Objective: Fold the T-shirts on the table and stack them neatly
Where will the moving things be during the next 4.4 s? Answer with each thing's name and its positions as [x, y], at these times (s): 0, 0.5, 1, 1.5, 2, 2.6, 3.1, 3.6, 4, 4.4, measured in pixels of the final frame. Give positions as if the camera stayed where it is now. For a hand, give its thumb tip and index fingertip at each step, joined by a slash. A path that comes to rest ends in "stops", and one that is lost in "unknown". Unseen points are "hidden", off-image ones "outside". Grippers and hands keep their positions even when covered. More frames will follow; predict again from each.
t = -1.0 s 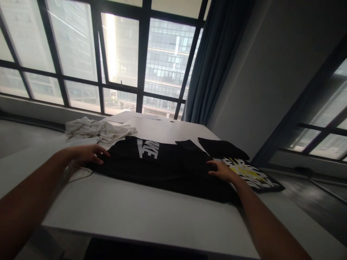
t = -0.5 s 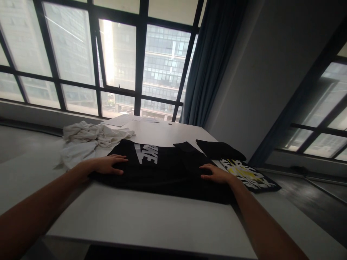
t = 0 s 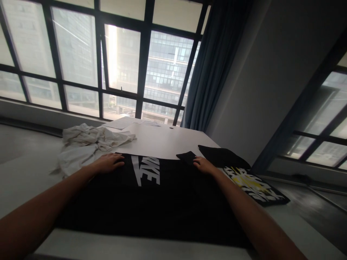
black Nike T-shirt: [157, 196] [154, 193] [162, 171] [158, 171] [158, 170] [149, 165] [157, 169] [167, 167] [172, 165] [172, 168]
left hand: [124, 163]/[124, 159] [120, 162]/[123, 154] [118, 155]/[127, 151] [111, 152]/[117, 152] [126, 164]/[129, 157] [123, 174]/[129, 161] [145, 173]/[146, 174] [151, 186]/[155, 173] [158, 188]/[159, 175] [162, 203]/[166, 190]
right hand: [194, 164]/[192, 161] [193, 155]/[190, 151] [208, 171]/[207, 169] [203, 177]/[200, 175] [190, 183]/[193, 174] [167, 167]/[174, 162] [163, 164]/[165, 159] [172, 166]/[173, 159] [183, 179]/[183, 172] [185, 199]/[181, 184]

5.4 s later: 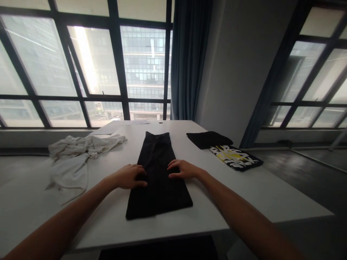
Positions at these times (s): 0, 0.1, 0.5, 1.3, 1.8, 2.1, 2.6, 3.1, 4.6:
black Nike T-shirt: [158, 173] [156, 179] [160, 186] [155, 173] [158, 172] [159, 168] [156, 154] [156, 149] [158, 152]
left hand: [149, 178]/[149, 172] [148, 168]/[148, 167] [150, 157]/[149, 158] [139, 141]/[139, 141] [149, 146]/[147, 141] [152, 154]/[151, 150] [152, 157]/[152, 151] [152, 172]/[153, 166] [138, 167]/[146, 166]
right hand: [169, 176]/[166, 168] [166, 170]/[165, 164] [167, 158]/[171, 161] [161, 146]/[164, 143] [160, 148]/[164, 144] [161, 157]/[163, 152] [161, 160]/[162, 153] [167, 164]/[166, 165] [181, 160]/[173, 158]

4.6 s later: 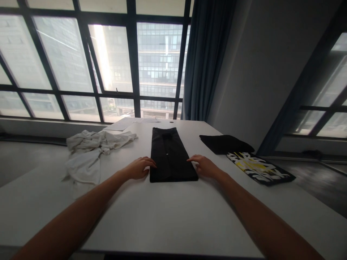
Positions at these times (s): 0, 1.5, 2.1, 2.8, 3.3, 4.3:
left hand: [149, 170]/[157, 169] [153, 158]/[152, 150] [153, 167]/[158, 160] [152, 160]/[156, 154] [155, 163]/[156, 156] [148, 168]/[153, 168]
right hand: [195, 167]/[186, 163] [187, 160]/[186, 153] [191, 166]/[188, 155] [188, 162]/[182, 156] [186, 162]/[184, 156] [192, 167]/[185, 166]

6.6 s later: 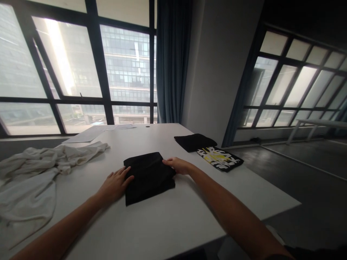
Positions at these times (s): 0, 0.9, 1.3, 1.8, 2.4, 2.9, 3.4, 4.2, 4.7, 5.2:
black Nike T-shirt: [149, 177] [150, 180] [153, 180] [169, 146] [190, 138] [193, 141] stops
white T-shirt: [60, 157] [60, 157] [60, 157] [60, 157] [60, 157] [60, 160] [96, 162] [142, 166] [146, 169] [136, 168]
left hand: [132, 177]/[129, 167] [138, 182]/[140, 171] [137, 181]/[139, 169] [134, 180]/[137, 175] [135, 181]/[137, 175] [76, 165]/[64, 166] unknown
right hand: [159, 160]/[163, 165] [162, 160]/[159, 167] [161, 162]/[162, 162] [174, 136]/[173, 130] [187, 145]/[192, 140] [168, 166]/[169, 162] [168, 166]/[169, 159] [174, 160]/[172, 161] [174, 162]/[174, 163] [178, 159]/[183, 160]

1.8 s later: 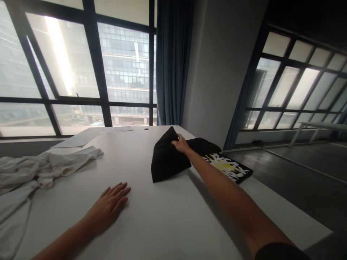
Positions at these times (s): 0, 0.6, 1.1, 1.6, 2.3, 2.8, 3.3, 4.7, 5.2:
black Nike T-shirt: [168, 157] [193, 146] [197, 150] stops
white T-shirt: [51, 163] [51, 163] [45, 169] [86, 172] [138, 175] [143, 179] [131, 177] [147, 189] [139, 180]
left hand: [126, 198]/[131, 189] [128, 199]/[131, 190] [59, 179]/[45, 180] unknown
right hand: [174, 142]/[173, 136] [188, 152]/[194, 146] [168, 178]/[169, 172] [167, 177]/[168, 169] [175, 171]/[172, 172] [174, 173]/[174, 174] [179, 169]/[184, 170] [161, 166]/[162, 165] unknown

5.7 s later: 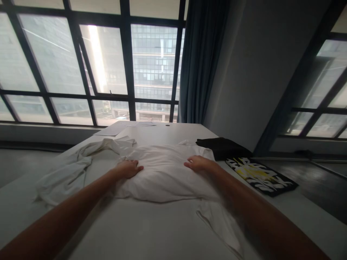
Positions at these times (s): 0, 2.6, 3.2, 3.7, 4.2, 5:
white T-shirt: [165, 175] [162, 170] [159, 179] [156, 180] [158, 165] [158, 165]
left hand: [143, 168]/[138, 165] [118, 177]/[114, 180] [121, 182]/[122, 174] [134, 154]/[133, 149] [137, 151]/[136, 149] [105, 183]/[107, 179]
right hand: [185, 164]/[187, 162] [206, 180]/[206, 174] [199, 171]/[200, 167] [181, 152]/[185, 148] [182, 151]/[183, 149] [228, 192]/[212, 183]

